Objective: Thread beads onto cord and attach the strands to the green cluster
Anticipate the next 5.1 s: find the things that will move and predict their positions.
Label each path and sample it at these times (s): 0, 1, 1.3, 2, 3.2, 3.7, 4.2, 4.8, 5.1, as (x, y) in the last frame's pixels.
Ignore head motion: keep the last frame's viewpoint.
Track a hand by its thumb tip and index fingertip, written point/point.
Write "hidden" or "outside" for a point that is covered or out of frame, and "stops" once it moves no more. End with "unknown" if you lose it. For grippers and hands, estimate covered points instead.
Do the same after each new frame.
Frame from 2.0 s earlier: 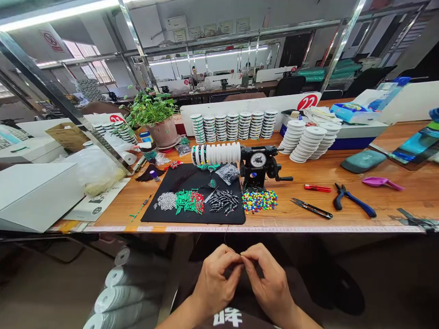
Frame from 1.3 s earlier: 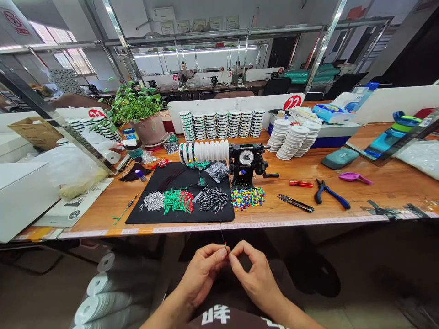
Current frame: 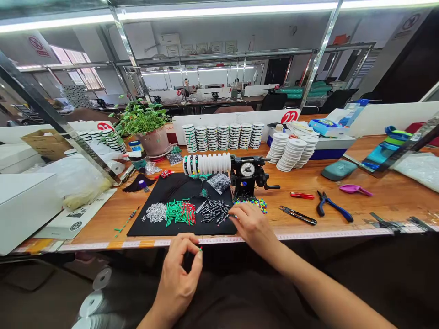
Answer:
thin cord with beads: (200, 248) (217, 237) (230, 240) (230, 242) (226, 238) (227, 224) (229, 232) (225, 222) (230, 229)
left hand: (202, 253)/(199, 259) (218, 236)/(213, 236) (229, 237)/(223, 237) (234, 237)/(227, 242) (222, 239)/(228, 243) (226, 236)/(233, 236) (229, 230)/(227, 236) (227, 238)/(231, 234) (227, 229)/(227, 235)
right hand: (231, 216)/(228, 217) (242, 245)/(229, 237) (241, 250)/(233, 249) (236, 262)/(227, 263) (234, 237)/(226, 239) (218, 220)/(224, 225) (229, 237)/(227, 240) (221, 218)/(222, 225) (238, 214)/(238, 217)

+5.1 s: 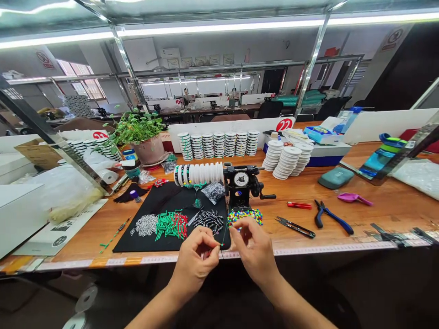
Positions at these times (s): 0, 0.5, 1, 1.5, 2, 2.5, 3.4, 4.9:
left hand: (219, 246)/(218, 252) (219, 251)/(225, 256) (218, 246)/(218, 251) (215, 252)/(222, 257) (217, 253)/(219, 258) (214, 255)/(224, 256) (217, 251)/(215, 259) (213, 255)/(221, 258)
right hand: (230, 228)/(231, 231) (232, 254)/(221, 256) (225, 228)/(225, 231) (224, 242)/(220, 249) (224, 245)/(225, 247) (216, 237)/(216, 245) (219, 253)/(219, 255) (219, 243)/(215, 249)

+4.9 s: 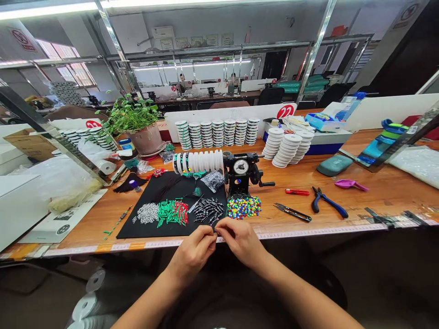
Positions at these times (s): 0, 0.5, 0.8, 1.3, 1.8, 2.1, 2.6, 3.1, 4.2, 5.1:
thin cord with beads: (216, 233) (222, 239) (225, 242) (225, 246) (223, 244) (224, 243) (223, 242) (223, 246) (225, 241) (224, 241)
left hand: (213, 239)/(220, 242) (219, 240)/(218, 249) (206, 237)/(223, 249) (206, 234)/(224, 246) (221, 244)/(223, 247) (222, 244)/(223, 246) (220, 245)/(221, 247) (225, 243)/(222, 250) (226, 243)/(225, 251) (221, 243)/(224, 243)
right hand: (219, 228)/(215, 234) (225, 240)/(226, 249) (219, 243)/(222, 254) (224, 249)/(229, 259) (227, 247)/(231, 245) (226, 249)/(224, 244) (227, 247)/(225, 250) (223, 252)/(226, 260) (227, 247)/(224, 251) (225, 253)/(226, 258)

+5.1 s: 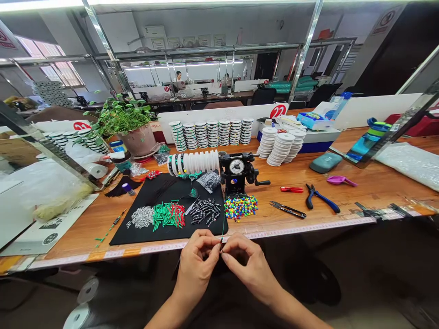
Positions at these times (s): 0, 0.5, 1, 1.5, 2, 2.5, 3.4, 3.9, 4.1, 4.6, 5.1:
thin cord with beads: (222, 243) (212, 231) (217, 237) (219, 242) (220, 241) (221, 242) (220, 240) (219, 239) (224, 241) (228, 237) (252, 271)
left hand: (219, 245)/(222, 245) (210, 244)/(220, 240) (216, 243)/(216, 245) (222, 245)/(219, 255) (219, 246)/(220, 247) (218, 247)/(222, 247) (217, 245)/(218, 253) (222, 242)/(217, 255) (222, 240)/(219, 250) (227, 244)/(230, 246) (240, 274)/(254, 271)
right hand: (223, 255)/(224, 260) (211, 225)/(210, 231) (220, 242)/(220, 243) (224, 247)/(219, 247) (224, 246)/(223, 250) (223, 253)/(220, 260) (226, 234)/(218, 235) (228, 247)/(218, 244) (230, 235)/(224, 236) (230, 235)/(228, 242) (253, 276)/(256, 292)

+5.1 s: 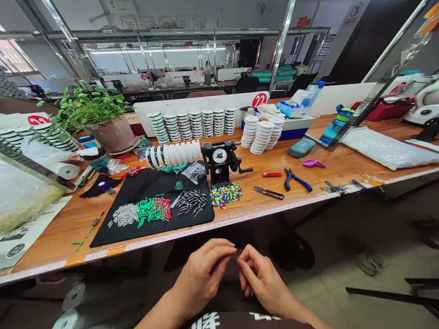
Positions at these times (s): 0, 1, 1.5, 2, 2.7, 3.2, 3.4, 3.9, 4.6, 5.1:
thin cord with beads: (236, 254) (233, 263) (219, 250) (214, 248) (219, 250) (216, 255) (211, 255) (197, 233) (209, 240) (211, 247)
blue-handled pliers: (294, 179) (294, 179) (293, 173) (300, 183) (235, 260) (238, 269) (238, 268) (265, 248) (293, 183) (293, 183)
black thread snips: (269, 193) (269, 193) (269, 193) (269, 193) (269, 193) (269, 193) (269, 193) (269, 193) (264, 190) (226, 255)
left hand: (224, 258)/(236, 253) (235, 266)/(233, 279) (224, 250)/(221, 258) (212, 252)/(215, 258) (215, 254)/(220, 259) (210, 253)/(215, 266) (207, 245)/(212, 243) (205, 233)/(202, 234) (213, 239)/(210, 244) (214, 246)/(211, 250)
right hand: (236, 258)/(241, 271) (234, 250)/(237, 264) (286, 177)/(294, 178) (300, 183)/(291, 189) (240, 272)/(248, 283) (244, 277)/(242, 289) (243, 271)/(239, 285) (264, 250)/(256, 260) (265, 189)/(263, 191) (227, 254)/(228, 274)

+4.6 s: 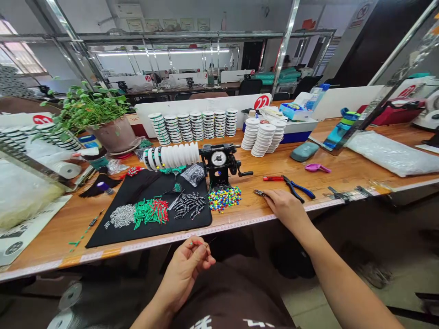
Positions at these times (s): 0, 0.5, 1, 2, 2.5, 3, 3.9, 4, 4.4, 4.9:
thin cord with beads: (205, 246) (207, 253) (211, 253) (199, 254) (208, 259) (207, 259) (210, 261) (210, 261) (210, 261) (198, 256)
black thread snips: (264, 195) (220, 263) (223, 257) (262, 192) stops
red lighter: (274, 178) (274, 178) (274, 178) (232, 230) (220, 261) (221, 257) (222, 262) (223, 262) (223, 262) (256, 203)
left hand: (209, 245)/(206, 250) (209, 253)/(207, 257) (213, 252)/(211, 256) (212, 253)/(208, 257) (220, 257)/(215, 264) (220, 257)/(214, 264) (224, 259)/(217, 267) (224, 259)/(216, 266) (224, 260)/(217, 268) (214, 254)/(210, 261)
right hand: (265, 193)/(263, 195) (223, 261)/(224, 282) (229, 252)/(232, 274) (236, 224)/(230, 237) (218, 247)/(220, 273) (221, 247)/(219, 263) (218, 252)/(221, 271) (218, 252)/(221, 271) (217, 252)/(221, 271) (255, 205)/(254, 205)

